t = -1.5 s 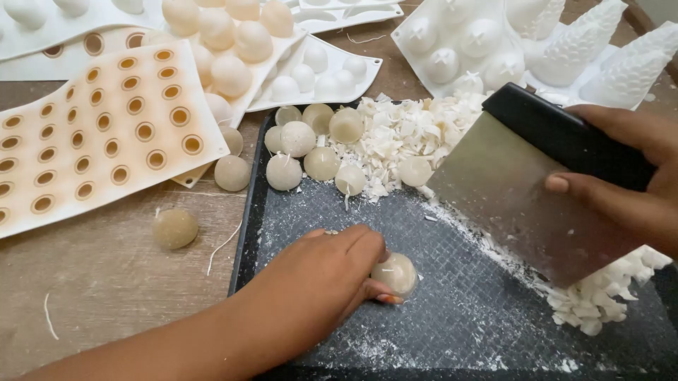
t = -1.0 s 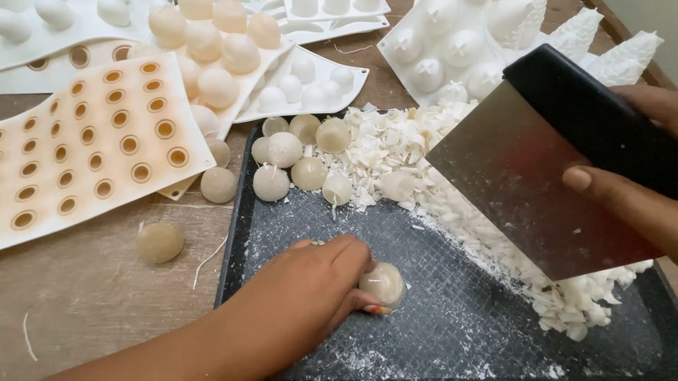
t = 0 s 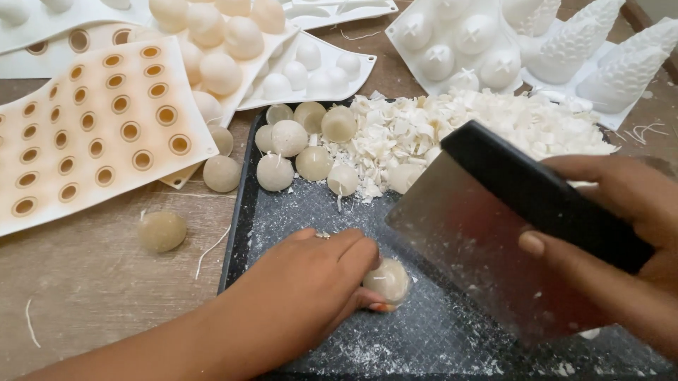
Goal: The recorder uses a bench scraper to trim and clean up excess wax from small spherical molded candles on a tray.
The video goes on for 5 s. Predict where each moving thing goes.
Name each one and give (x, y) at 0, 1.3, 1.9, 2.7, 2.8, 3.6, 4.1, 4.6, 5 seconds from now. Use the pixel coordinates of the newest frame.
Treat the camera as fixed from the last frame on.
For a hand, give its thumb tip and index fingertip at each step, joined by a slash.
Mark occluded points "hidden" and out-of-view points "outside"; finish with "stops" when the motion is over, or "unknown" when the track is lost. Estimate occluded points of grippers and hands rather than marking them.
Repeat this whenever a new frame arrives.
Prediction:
metal bench scraper with black handle: (509, 233) (469, 247) (472, 248) (458, 239) (446, 240) (475, 241) (480, 241) (471, 242) (457, 235)
small round beige wax candle: (386, 283) (400, 282) stops
left hand: (379, 305)/(360, 277) (397, 310)/(362, 291) (386, 310)/(362, 292) (390, 305)/(364, 290) (386, 306)/(364, 292) (397, 311)/(369, 293) (398, 314)/(368, 293) (390, 303)/(368, 288) (398, 307)/(366, 290)
right hand: (534, 240)/(536, 175) (505, 274)/(497, 188) (509, 275)/(505, 189) (492, 268)/(481, 175) (484, 265)/(460, 183) (509, 268)/(496, 175) (514, 268)/(503, 181) (511, 267)/(492, 181) (491, 253)/(453, 166)

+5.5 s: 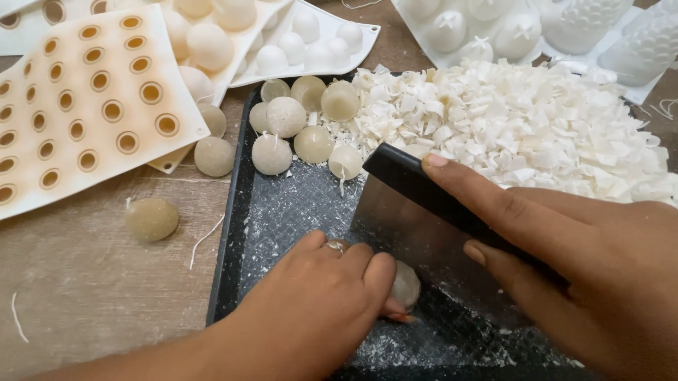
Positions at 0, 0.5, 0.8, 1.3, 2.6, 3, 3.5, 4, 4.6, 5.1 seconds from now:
metal bench scraper with black handle: (441, 231) (483, 236) (484, 234) (475, 231) (452, 227) (448, 223) (440, 219) (436, 219) (433, 217) (420, 213)
left hand: (396, 308)/(365, 294) (398, 313)/(365, 297) (397, 311)/(368, 295) (397, 309)/(366, 293) (383, 302)/(367, 287) (388, 304)/(367, 289) (389, 302)/(368, 286) (387, 305)/(371, 287) (377, 304)/(370, 285) (384, 304)/(373, 286)
right hand: (481, 255)/(446, 161) (517, 264)/(509, 166) (526, 259)/(505, 162) (514, 253)/(493, 155) (486, 252)/(461, 152) (479, 251)/(462, 148) (467, 246)/(450, 136) (464, 247)/(452, 145) (469, 244)/(451, 142) (449, 242)/(426, 142)

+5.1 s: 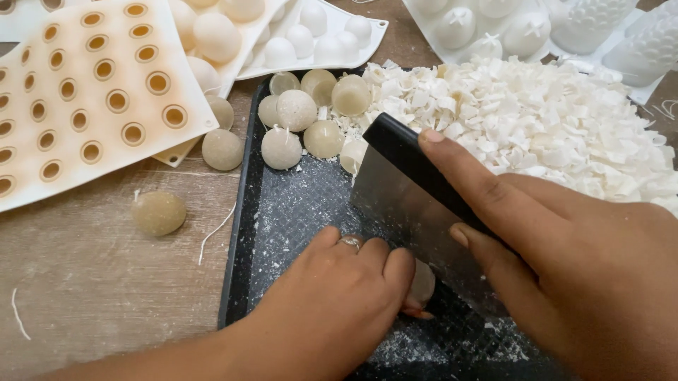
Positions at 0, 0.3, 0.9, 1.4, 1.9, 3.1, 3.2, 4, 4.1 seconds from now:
metal bench scraper with black handle: (430, 212) (463, 204) (551, 170) (503, 227) (520, 192) (493, 237) (494, 237) (477, 231) (472, 231)
left hand: (392, 303)/(381, 284) (416, 306)/(380, 287) (431, 314)/(380, 275) (411, 313)/(372, 278) (411, 319)/(376, 281) (425, 311)/(382, 291) stops
right hand: (459, 240)/(439, 139) (487, 225)/(483, 121) (573, 179)/(578, 65) (518, 246)/(517, 147) (553, 211)/(536, 109) (525, 241)/(534, 141) (532, 240)/(528, 140) (510, 237)/(505, 135) (510, 241)/(505, 146)

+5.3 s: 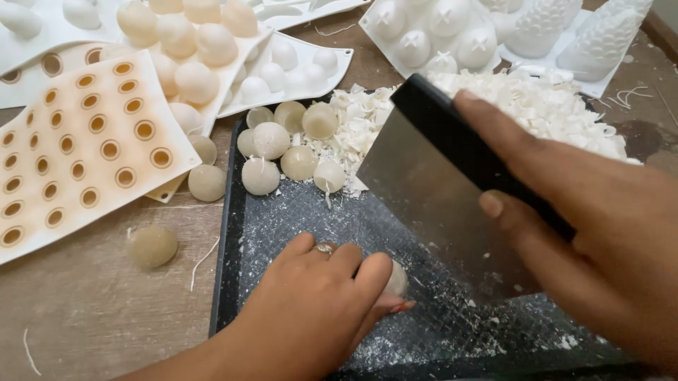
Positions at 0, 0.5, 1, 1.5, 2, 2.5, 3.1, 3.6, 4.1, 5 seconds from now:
metal bench scraper with black handle: (456, 185) (446, 221) (445, 226) (454, 225) (460, 242) (462, 229) (452, 229) (443, 222) (433, 219) (389, 212)
left hand: (403, 308)/(360, 291) (399, 306)/(360, 289) (403, 308)/(359, 292) (401, 307)/(364, 288) (400, 306)/(364, 286) (403, 307)/(363, 287) (402, 307)/(362, 288) (401, 303)/(362, 284) (404, 302)/(365, 283) (392, 297)/(375, 278)
right hand: (495, 209)/(479, 110) (485, 237)/(468, 144) (477, 237)/(460, 149) (492, 237)/(464, 146) (498, 244)/(466, 152) (502, 240)/(470, 147) (482, 235)/(460, 149) (477, 222)/(445, 138) (459, 221)/(430, 129) (437, 234)/(393, 139)

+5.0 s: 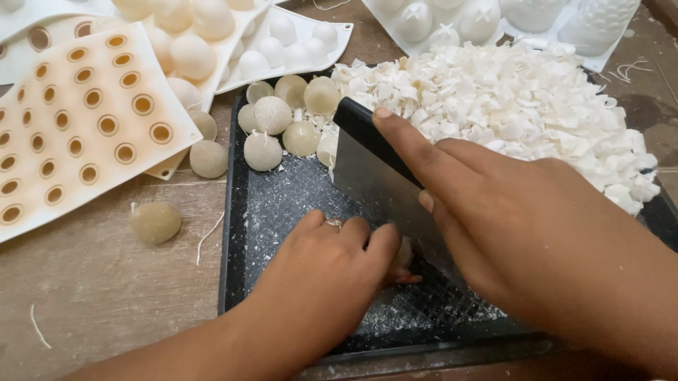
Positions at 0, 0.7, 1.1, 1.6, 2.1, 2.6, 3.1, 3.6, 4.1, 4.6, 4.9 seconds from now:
metal bench scraper with black handle: (394, 190) (476, 125) (510, 141) (495, 216) (541, 142) (537, 128) (515, 147) (477, 203) (486, 191) (477, 200) (480, 202)
small round beige wax candle: (400, 254) (395, 260) (392, 261) (394, 281) (394, 283) (397, 272) (394, 260) (382, 247) (384, 244) stops
left hand: (398, 274)/(381, 256) (403, 283)/(370, 264) (396, 290)/(365, 265) (400, 310)/(362, 285) (401, 309)/(366, 285) (374, 287)/(366, 271) (403, 289)/(371, 259) (382, 271)/(348, 251) (389, 271)/(350, 255) stops
right hand: (443, 211)/(398, 115) (506, 150)/(501, 61) (542, 167)/(529, 77) (524, 220)/(489, 159) (576, 144)/(557, 67) (572, 130)/(563, 49) (544, 155)/(522, 80) (498, 206)/(487, 140) (517, 198)/(497, 125) (511, 193)/(490, 132) (517, 193)/(494, 130)

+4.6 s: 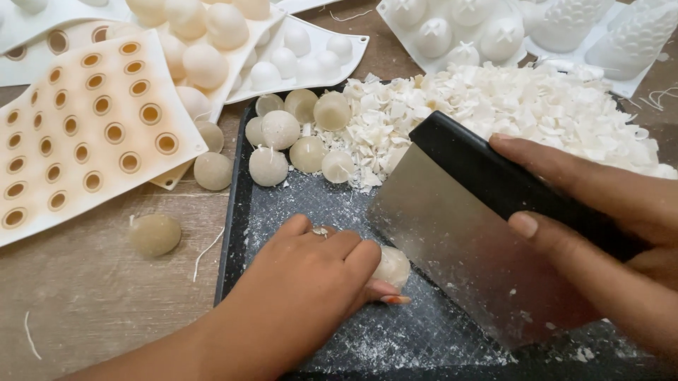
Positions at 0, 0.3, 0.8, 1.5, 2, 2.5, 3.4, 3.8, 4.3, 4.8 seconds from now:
metal bench scraper with black handle: (489, 231) (491, 231) (483, 231) (461, 224) (444, 218) (414, 204) (450, 207) (453, 211) (435, 213) (455, 208)
left hand: (393, 298)/(355, 277) (394, 298)/(353, 278) (378, 287)/(356, 278) (383, 291)/(358, 280) (384, 291)/(359, 280) (394, 295)/(359, 280) (400, 300)/(363, 279) (404, 302)/(361, 282) (393, 294)/(361, 280) (403, 302)/(363, 282)
right hand: (527, 227)/(507, 158) (533, 226)/(511, 156) (518, 221)/(483, 150) (488, 215)/(472, 143) (467, 202)/(447, 130) (445, 208)/(412, 119) (484, 220)/(455, 129) (484, 221)/(455, 129) (467, 222)/(432, 136) (491, 219)/(469, 129)

